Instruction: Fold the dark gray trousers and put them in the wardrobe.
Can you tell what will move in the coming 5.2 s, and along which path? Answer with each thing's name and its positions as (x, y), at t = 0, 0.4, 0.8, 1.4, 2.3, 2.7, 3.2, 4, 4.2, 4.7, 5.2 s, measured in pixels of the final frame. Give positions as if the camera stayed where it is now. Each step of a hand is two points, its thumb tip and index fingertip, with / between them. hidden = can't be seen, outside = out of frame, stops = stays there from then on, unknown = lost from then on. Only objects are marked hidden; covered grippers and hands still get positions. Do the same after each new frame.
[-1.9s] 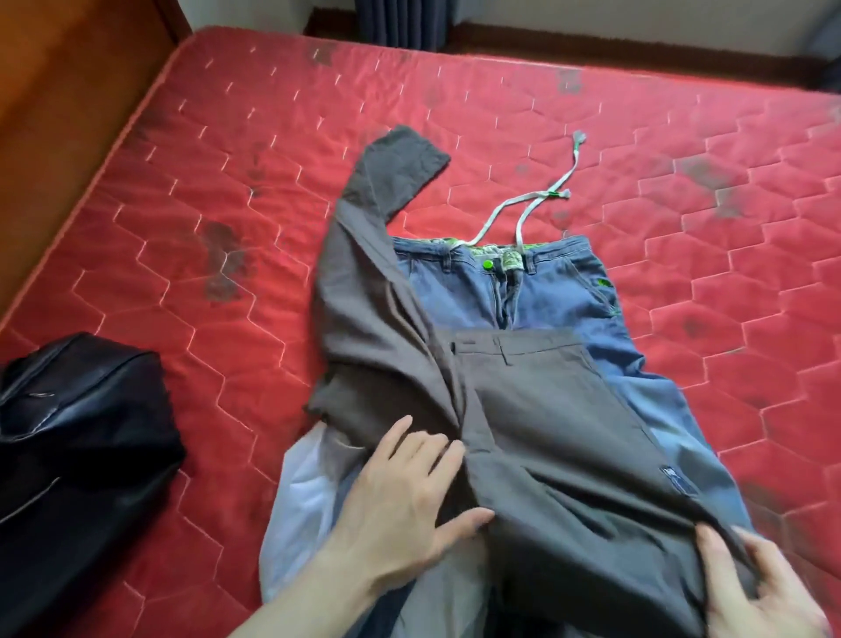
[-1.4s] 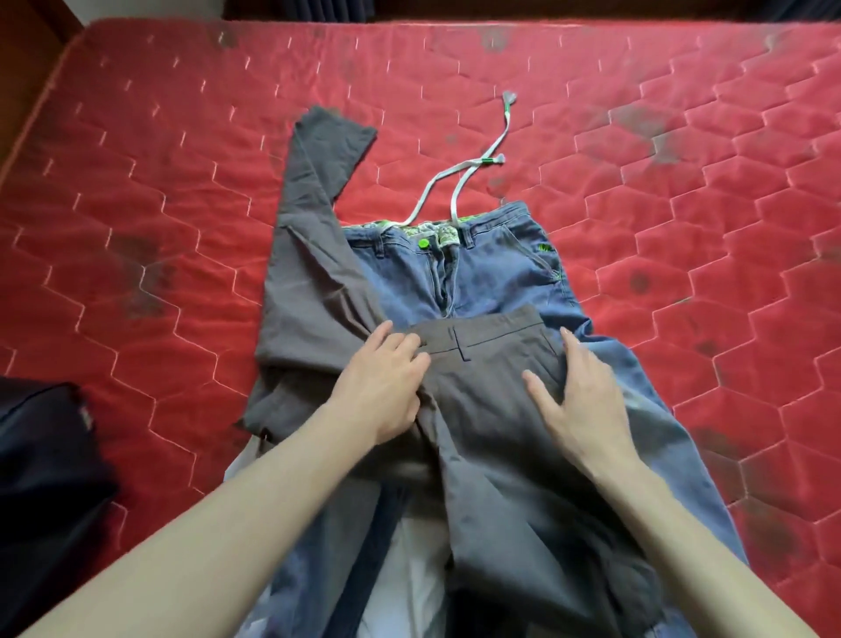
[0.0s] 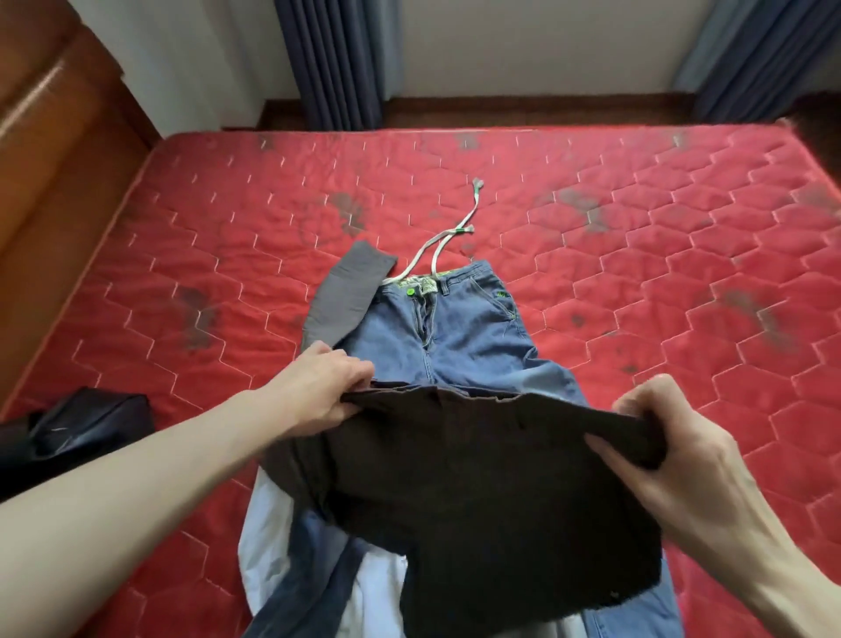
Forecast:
left hand: (364, 405)/(357, 397) (289, 278)/(283, 225) unknown

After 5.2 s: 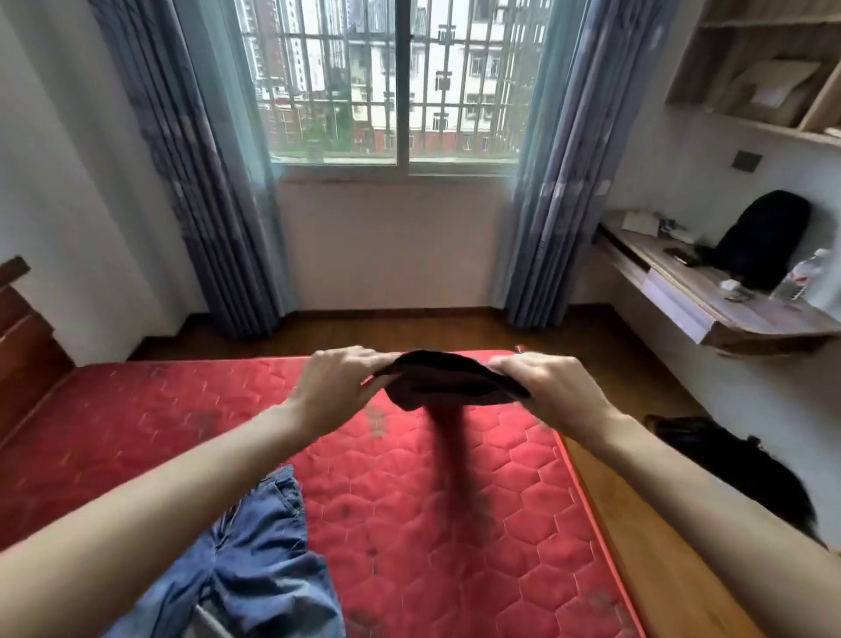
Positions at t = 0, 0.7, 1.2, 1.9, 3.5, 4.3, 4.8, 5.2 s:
dark gray trousers: (447, 381) (452, 622) (457, 625) outside (449, 605) (450, 606) (450, 626) (448, 624)
left hand: (395, 371)/(402, 354) outside outside outside outside outside outside unknown
right hand: (502, 378)/(491, 367) outside outside outside outside outside outside outside

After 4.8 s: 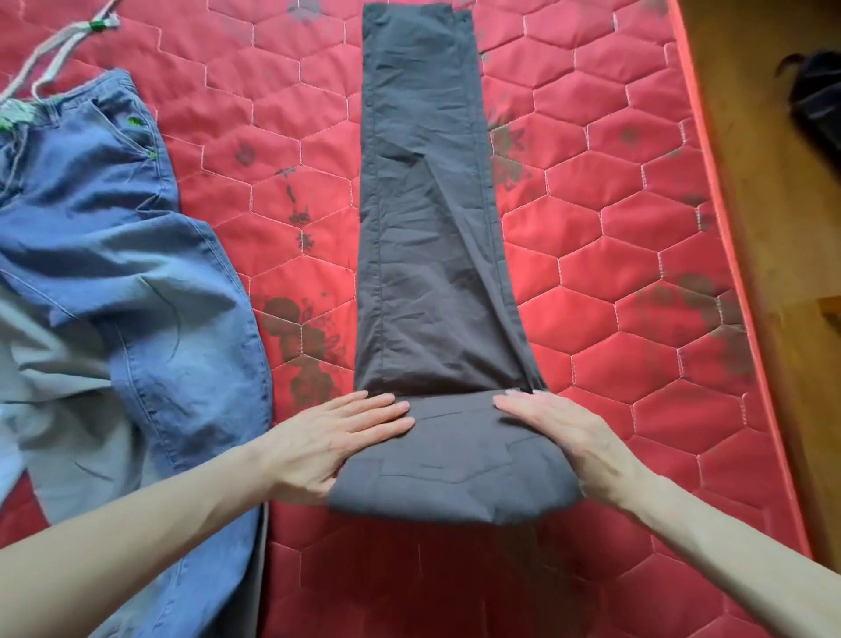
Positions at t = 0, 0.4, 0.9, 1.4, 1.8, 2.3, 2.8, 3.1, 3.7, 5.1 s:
dark gray trousers: (434, 316) (432, 314) (432, 293) (432, 294) (432, 292) (430, 316) (428, 318) (425, 304) (426, 298) (422, 305)
right hand: (525, 444)/(498, 406) (522, 409)/(526, 414) (527, 374)/(542, 357) (487, 417)/(497, 358) (495, 467)/(476, 389) (537, 477)/(513, 416) (545, 353)/(543, 357) (531, 285)/(522, 298) (471, 419)/(469, 345) (482, 306)/(493, 313)

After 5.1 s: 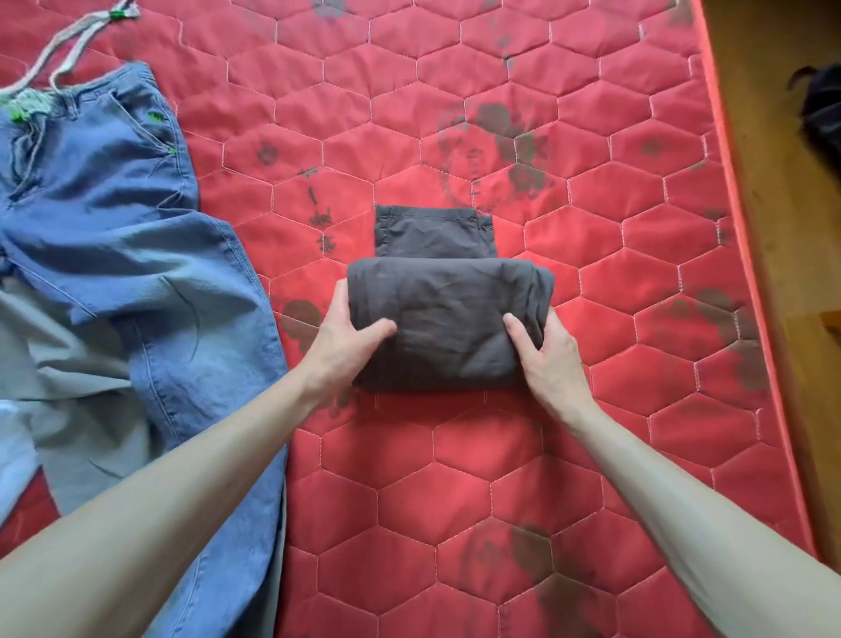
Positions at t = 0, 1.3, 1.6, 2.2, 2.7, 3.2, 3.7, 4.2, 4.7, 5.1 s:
dark gray trousers: (447, 313) (448, 345) (452, 357) (440, 304) (444, 302) (436, 303) (418, 325) (392, 339) hidden hidden
left hand: (396, 326)/(381, 293) (387, 400)/(403, 356) (376, 361)/(362, 339) (398, 314)/(361, 303) (405, 315)/(390, 266) (413, 322)/(346, 315) (401, 348)/(382, 331) (347, 374)/(326, 317) unknown
right hand: (507, 316)/(516, 323) (519, 390)/(525, 354) (536, 366)/(563, 332) (497, 302)/(534, 278) (472, 308)/(509, 268) (467, 291)/(526, 266) (468, 294)/(474, 280) (476, 312)/(483, 254) unknown

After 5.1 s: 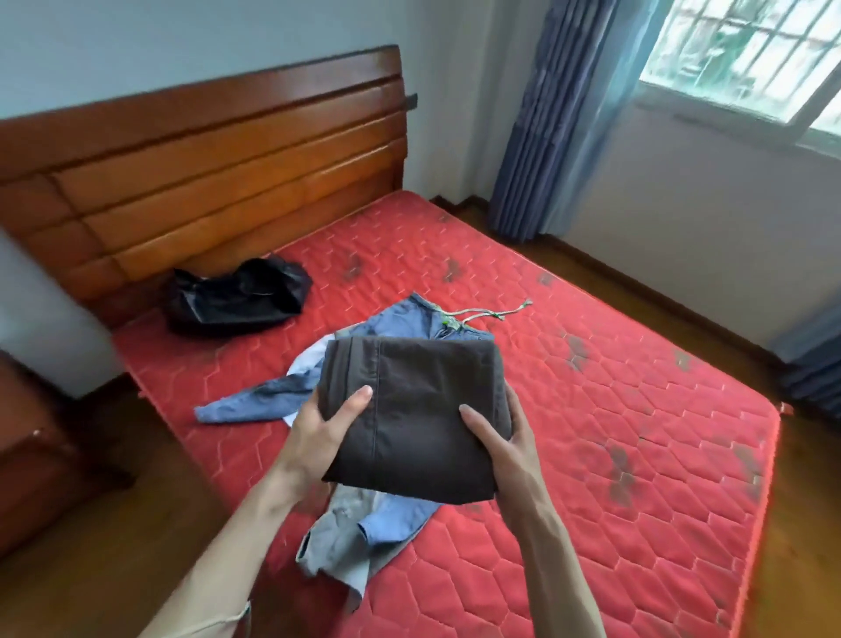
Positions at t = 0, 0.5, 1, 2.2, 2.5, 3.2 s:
dark gray trousers: (413, 416) (15, 390) outside outside outside outside
left hand: (374, 390)/(371, 383) outside outside outside outside outside
right hand: (461, 412)/(478, 375) (73, 365)/(111, 304) outside outside outside outside

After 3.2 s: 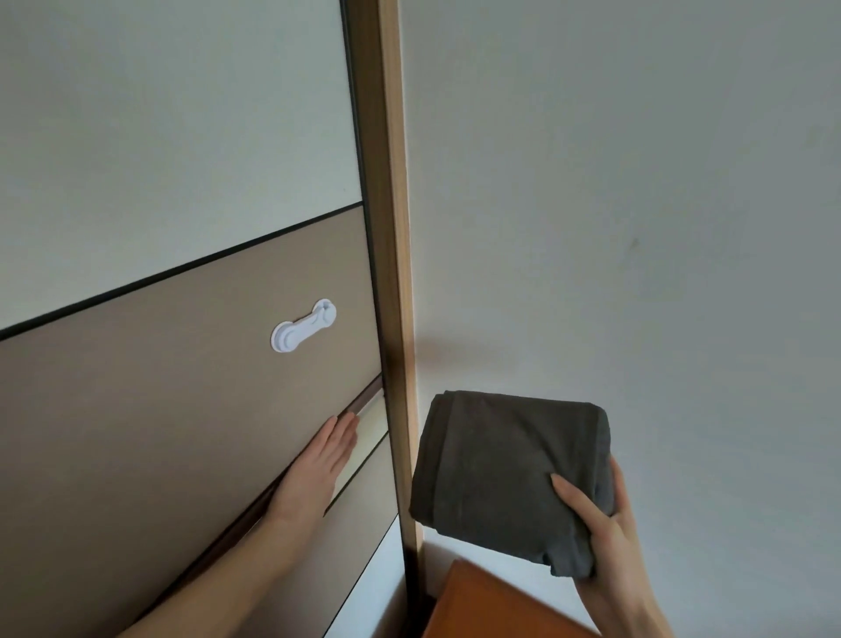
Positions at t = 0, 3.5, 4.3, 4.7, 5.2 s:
dark gray trousers: (513, 476) outside outside outside (113, 601)
left hand: (347, 475)/(362, 426) outside outside outside outside
right hand: (552, 483)/(582, 435) outside/(210, 597) outside/(174, 629) outside/(149, 598) (158, 543)/(202, 484)

